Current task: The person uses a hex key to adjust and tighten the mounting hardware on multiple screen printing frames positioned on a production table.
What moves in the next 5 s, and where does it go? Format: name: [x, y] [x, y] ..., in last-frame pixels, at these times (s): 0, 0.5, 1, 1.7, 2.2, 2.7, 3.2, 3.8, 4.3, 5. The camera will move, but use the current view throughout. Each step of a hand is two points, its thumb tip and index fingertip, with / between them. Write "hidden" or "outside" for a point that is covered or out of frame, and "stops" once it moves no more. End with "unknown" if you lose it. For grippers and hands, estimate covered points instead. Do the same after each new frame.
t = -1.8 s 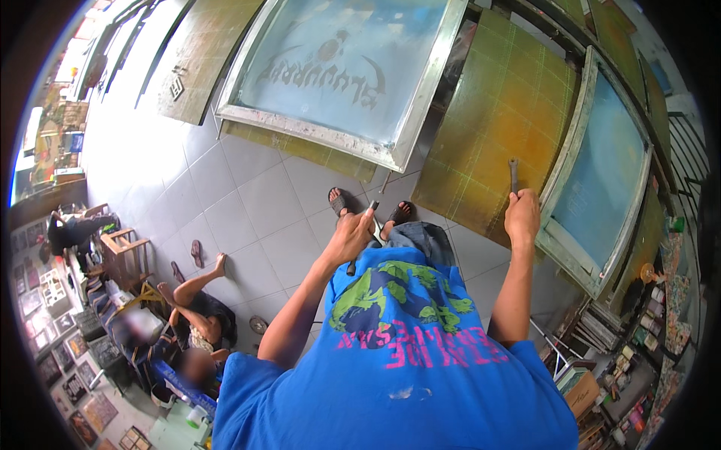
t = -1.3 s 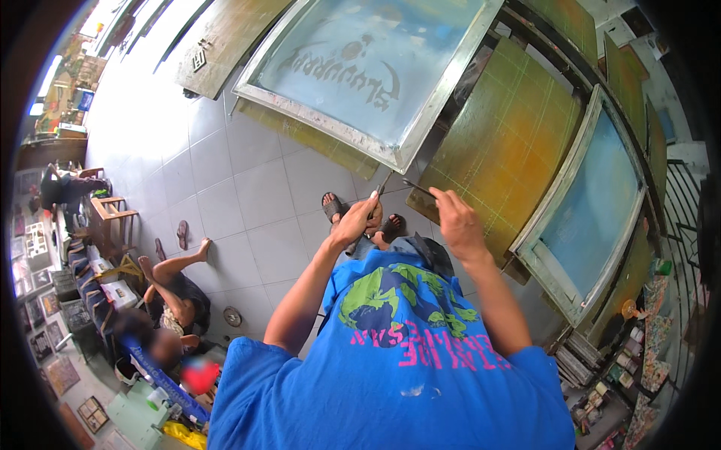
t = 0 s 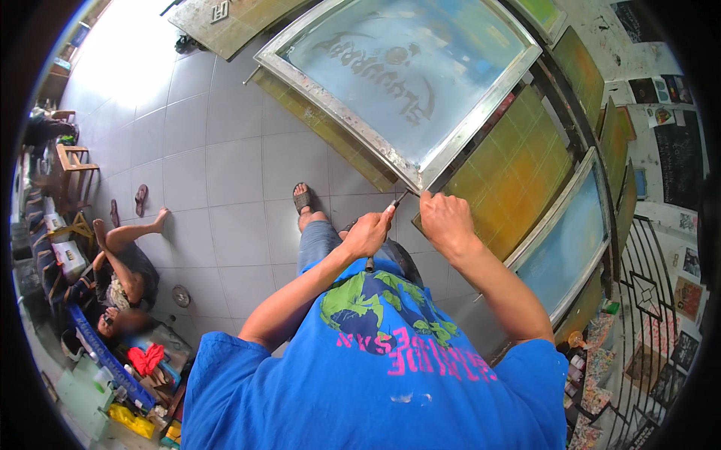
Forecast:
Y-shaped socket wrench: [379, 235] [396, 240] [387, 245] [356, 217] [239, 144] [243, 133] [254, 125] [264, 120] [251, 119] [252, 125]
flat open-end spanner: [423, 199] [425, 196] [427, 194] [434, 248] [325, 159] [298, 98] [300, 93] [278, 70] [257, 59] hidden
left hand: [393, 207]/[381, 235] [407, 217]/[397, 233] [409, 212]/[397, 231] [367, 199]/[368, 215] [245, 120]/[249, 133] [255, 109]/[255, 121] [264, 101]/[261, 120] [269, 106]/[266, 118] [260, 100]/[259, 114] [261, 103]/[262, 115]
right hand: [431, 207]/[432, 205] [444, 210]/[448, 208] [420, 179]/[432, 179] [431, 254]/[421, 251] [333, 169]/[337, 165] [293, 100]/[298, 96] [293, 92]/[299, 90] [273, 72]/[267, 64] [252, 35]/[253, 66] [222, 33]/[236, 51]

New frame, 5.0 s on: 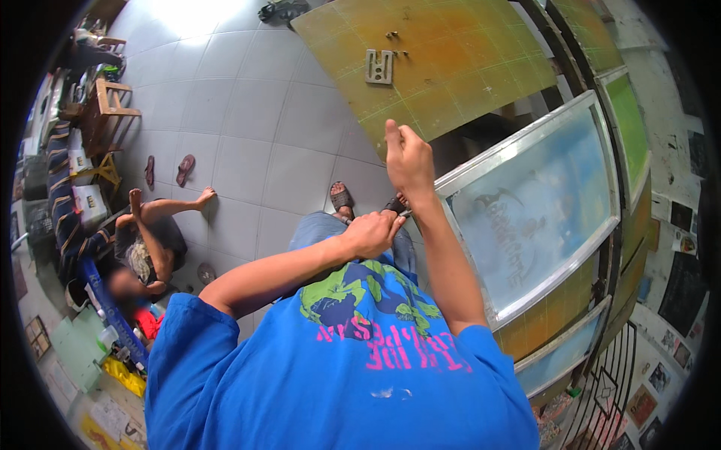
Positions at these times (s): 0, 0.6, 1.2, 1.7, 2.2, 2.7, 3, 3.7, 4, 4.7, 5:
Y-shaped socket wrench: [383, 234] [381, 236] [370, 222] [375, 209] [371, 219] [374, 223] [372, 227] [371, 223] [369, 220] [369, 221] [352, 227]
left hand: [401, 220]/[392, 222] [410, 217]/[403, 229] [398, 212]/[388, 221] [397, 203]/[391, 213] [397, 219]/[387, 210] [396, 218]/[390, 218] [393, 218]/[385, 223] [394, 213]/[390, 211] [394, 213]/[383, 210] [405, 209]/[396, 214] [406, 201]/[400, 199]
right hand: [390, 125]/[393, 146] [474, 52]/[481, 58] [374, 232]/[361, 222] [373, 217]/[363, 209] [374, 215]/[377, 219] [383, 225]/[375, 216] [379, 224]/[372, 217] [379, 223]/[371, 210] [373, 214]/[367, 206] [370, 215]/[369, 218] [354, 218]/[353, 218]

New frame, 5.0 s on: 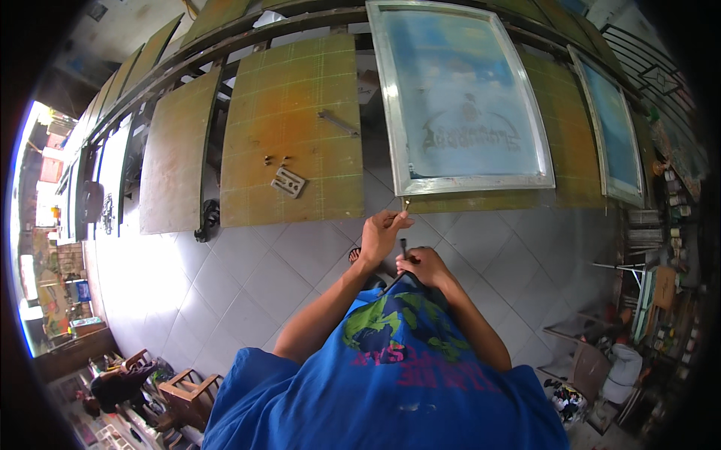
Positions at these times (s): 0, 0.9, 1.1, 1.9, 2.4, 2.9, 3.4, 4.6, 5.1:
Y-shaped socket wrench: [406, 265] [523, 263] [535, 244] [531, 234] stops
long metal bolt: [406, 207] [275, 191] stops
left hand: [402, 214]/[401, 217] [299, 179]/[293, 180] [417, 186]/[414, 183] [540, 216]/[529, 218] [533, 209]/[529, 214] [540, 213]/[533, 223] [535, 213]/[529, 217] [538, 212]/[525, 222] [536, 209]/[530, 220]
right hand: [399, 261]/[399, 261] [530, 248]/[521, 246] [538, 228]/[528, 229] [531, 223]/[526, 226] [535, 228]/[526, 230] [535, 229]/[525, 231] [534, 231]/[526, 235] [527, 233]/[522, 235] [533, 227]/[525, 231]

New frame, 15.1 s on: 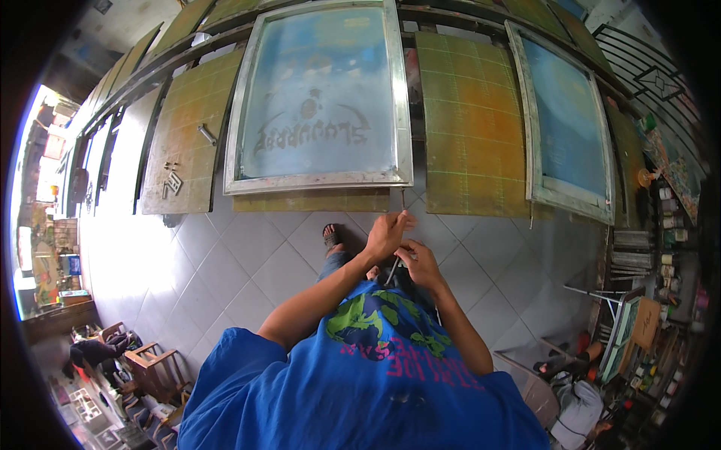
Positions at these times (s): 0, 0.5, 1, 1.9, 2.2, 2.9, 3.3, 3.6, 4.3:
Y-shaped socket wrench: [401, 256] [424, 251] [425, 256] [324, 259] [300, 254] [336, 278] [404, 290] [461, 305] [562, 313]
flat open-end spanner: [207, 134] [207, 134] [207, 134] [207, 134] [207, 134] [213, 137] [266, 102] [444, 152] [591, 276]
long metal bolt: [403, 200] [402, 200] [392, 223] [165, 197] [166, 191] [166, 191] [166, 191] [166, 191] hidden
left hand: [407, 212]/[410, 222] [405, 208]/[408, 213] [389, 235]/[384, 236] [180, 187]/[176, 192] [189, 164]/[185, 167] [216, 136]/[207, 139] [262, 97]/[267, 100] [438, 144]/[435, 158] [596, 269]/[588, 274]
right hand: [399, 249]/[396, 249] [426, 236]/[419, 243] [424, 241]/[416, 248] [308, 250]/[318, 258] [286, 245]/[297, 254] [329, 267]/[331, 281] [404, 278]/[398, 285] [468, 294]/[461, 295] [571, 302]/[570, 299]

